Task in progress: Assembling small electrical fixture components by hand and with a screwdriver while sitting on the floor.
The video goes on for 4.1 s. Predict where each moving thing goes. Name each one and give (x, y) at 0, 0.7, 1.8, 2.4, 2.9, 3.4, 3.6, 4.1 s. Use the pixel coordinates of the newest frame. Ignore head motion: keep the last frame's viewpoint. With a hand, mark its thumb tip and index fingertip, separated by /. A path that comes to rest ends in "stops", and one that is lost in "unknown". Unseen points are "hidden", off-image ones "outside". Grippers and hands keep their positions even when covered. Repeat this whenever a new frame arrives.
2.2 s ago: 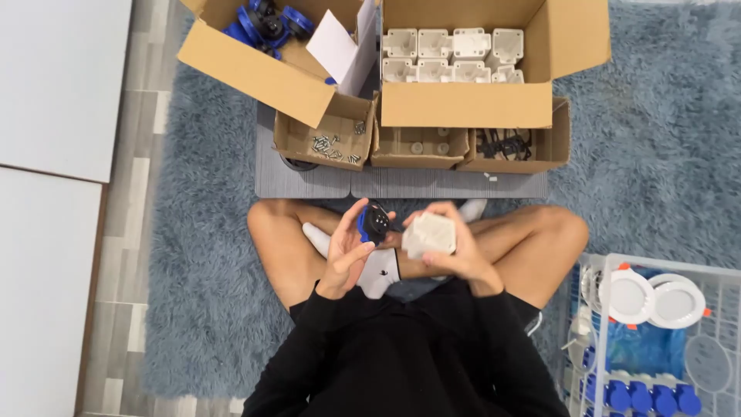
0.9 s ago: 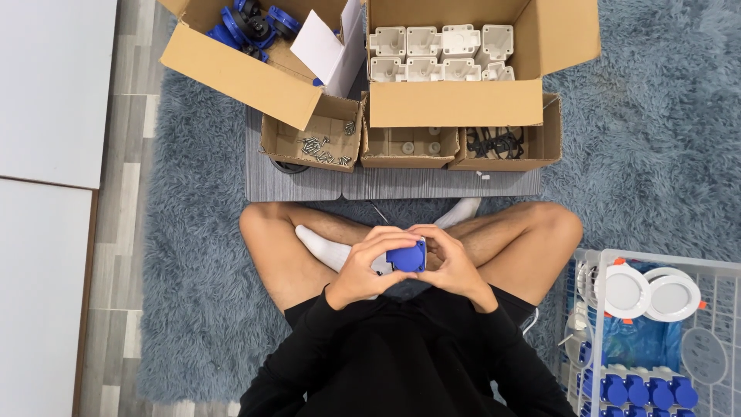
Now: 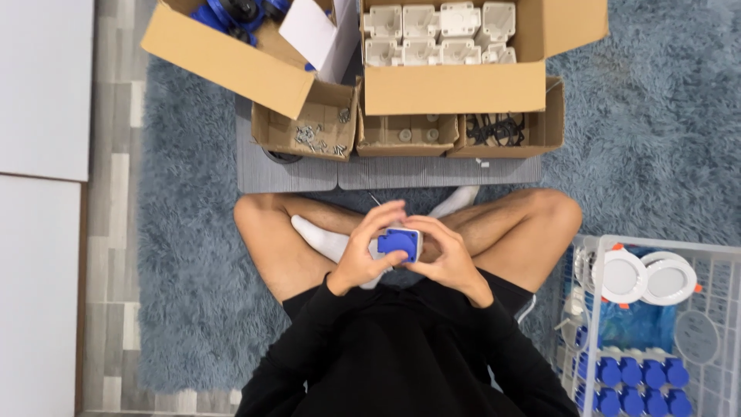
blue socket cover: (398, 244) (371, 240) (357, 247) (354, 241) (357, 238) (365, 239) (368, 239) (380, 243)
white socket housing: (401, 244) (375, 223) (366, 231) (367, 227) (363, 221) (369, 220) (371, 219) (378, 220)
left hand: (411, 256)/(406, 214) (394, 254)/(377, 204) (361, 236)/(366, 219) (351, 241)/(359, 214) (371, 239)/(366, 207) (379, 242)/(369, 209) (381, 243)/(369, 207) (407, 260)/(377, 209)
right hand: (400, 262)/(406, 225) (399, 165)/(405, 135) (384, 123)/(431, 139) (409, 125)/(407, 122) (400, 228)/(393, 214) (397, 235)/(393, 228) (397, 233)/(394, 230) (400, 221)/(400, 221)

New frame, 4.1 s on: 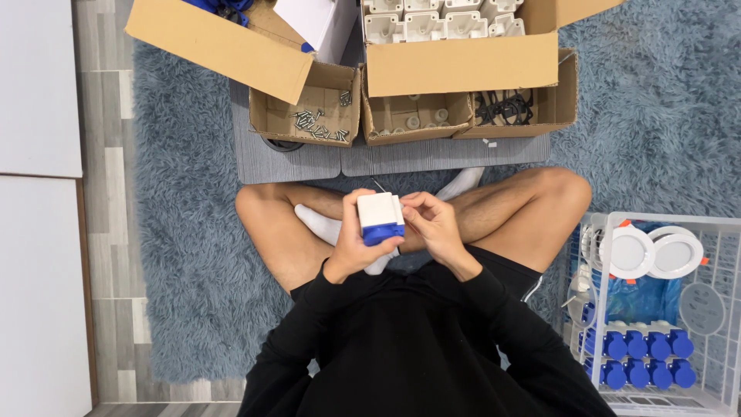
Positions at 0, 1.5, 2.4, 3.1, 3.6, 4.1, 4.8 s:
blue socket cover: (382, 233) (407, 159) (410, 166) (413, 157) stops
white socket housing: (379, 210) (402, 168) (409, 175) (407, 167) stops
orange-handled screwdriver: (380, 186) (414, 205) (493, 165) (377, 131) (402, 121) (465, 138) (466, 177)
small metal screw: hidden hidden (376, 161) (323, 122) (326, 112) (350, 135) (361, 187)
left hand: (409, 246)/(376, 195) (421, 178)/(396, 140) (423, 182)/(412, 156) (428, 199)/(418, 181) (450, 367)/(453, 368) (383, 226)/(399, 212) (358, 192)/(362, 178)
right hand: (400, 206)/(400, 206) (421, 218)/(409, 214) (557, 181)/(581, 152) (388, 142)/(400, 126) (431, 129)/(450, 111) (531, 139)/(540, 119) (520, 173)/(526, 154)

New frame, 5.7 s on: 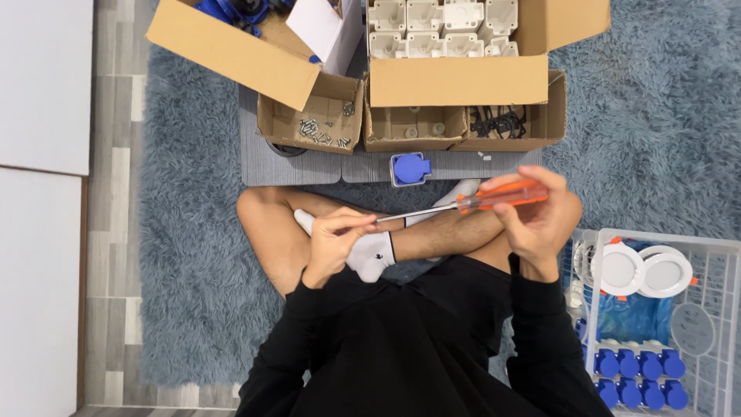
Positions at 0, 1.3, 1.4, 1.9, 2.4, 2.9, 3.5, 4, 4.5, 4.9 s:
orange-handled screwdriver: (465, 204) (466, 125) (462, 123) (457, 122) (450, 120) (455, 116) (444, 123) (449, 120) (444, 120) (449, 117)
small metal screw: (373, 221) (421, 151) (420, 151) hidden hidden hidden hidden hidden hidden hidden
left hand: (378, 227)/(375, 217) (421, 183)/(412, 163) (421, 183)/(412, 163) (419, 184)/(411, 163) stops
right hand: (492, 203)/(524, 166) (473, 113)/(508, 69) (466, 114)/(496, 68) (443, 109)/(483, 67) (466, 126)/(460, 58) (419, 104)/(465, 59) (442, 140)/(442, 79) (410, 114)/(443, 66) (437, 133)/(438, 72) (409, 118)/(443, 66)

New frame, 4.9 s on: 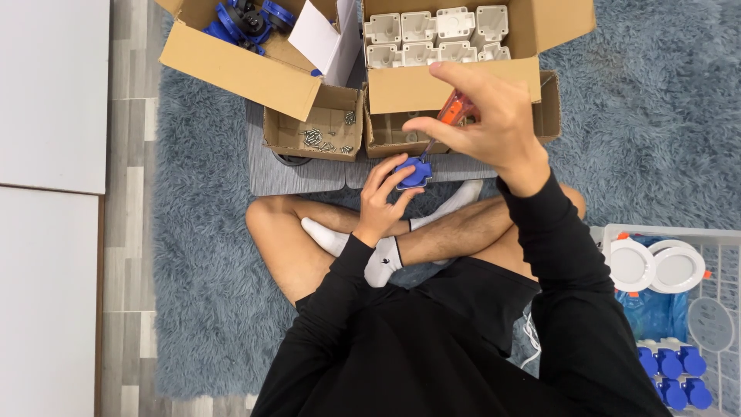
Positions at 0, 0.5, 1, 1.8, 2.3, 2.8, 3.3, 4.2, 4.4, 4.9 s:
right hand: (408, 121)/(436, 70) (448, 139)/(426, 66) (405, 117)/(434, 71) (419, 126)/(424, 82) (449, 136)/(414, 75) (420, 133)/(417, 85) (424, 126)/(416, 73) (408, 106)/(438, 70) (446, 130)/(427, 67) (421, 114)/(434, 71)

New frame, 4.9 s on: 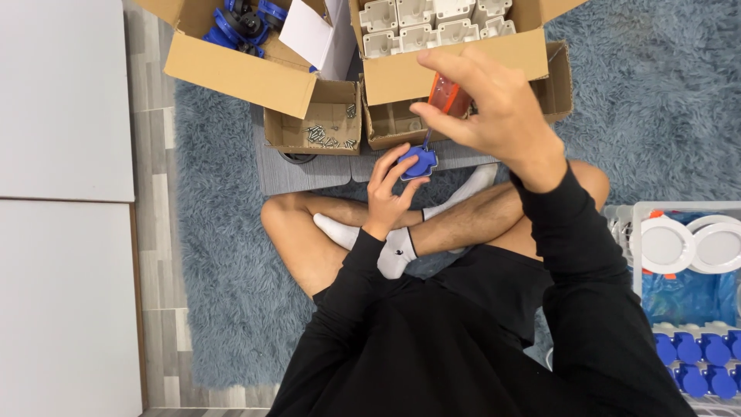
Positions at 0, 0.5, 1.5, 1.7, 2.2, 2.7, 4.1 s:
orange-handled screwdriver: (442, 104) (432, 114) (431, 106) (435, 105) (437, 111) (429, 118) (462, 131)
left hand: (427, 179)/(416, 159) (425, 179)/(414, 159) (426, 181)/(415, 161) (427, 180)/(415, 160) (427, 180)/(415, 160) (430, 178)/(420, 158) (416, 180)/(396, 155)
right hand: (418, 103)/(424, 57) (442, 131)/(411, 74) (429, 120)/(412, 68) (417, 114)/(415, 68) (426, 109)/(420, 67) (428, 119)/(429, 63) (502, 135)/(541, 106)

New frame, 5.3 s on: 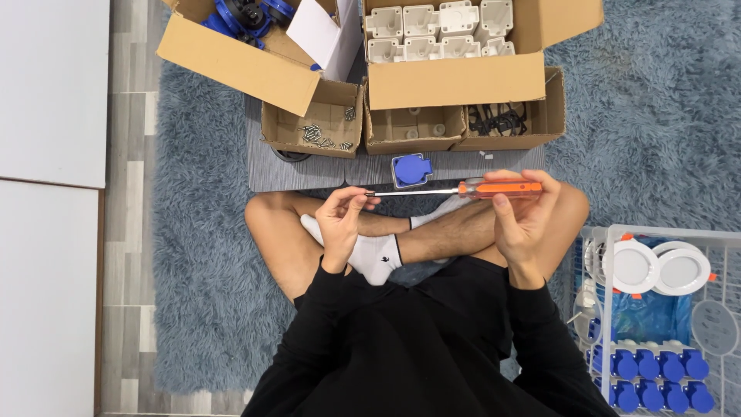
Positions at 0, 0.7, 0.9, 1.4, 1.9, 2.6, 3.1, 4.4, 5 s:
orange-handled screwdriver: (465, 189) (496, 177) (495, 160) (464, 157) (457, 158) (451, 160) (453, 155) (443, 157) (445, 154)
small metal screw: (369, 195) (402, 205) (406, 198) (416, 177) hidden hidden hidden hidden hidden
left hand: (363, 194)/(365, 190) (414, 220)/(406, 192) (419, 197)/(405, 166) (429, 186)/(423, 161) stops
right hand: (501, 191)/(529, 171) (531, 174)/(600, 136) (526, 157)/(590, 125) (481, 162)/(518, 124) (460, 153)/(500, 110) (459, 170)/(468, 122) (459, 157)/(459, 109) (443, 167)/(441, 121) (448, 165)/(431, 116)

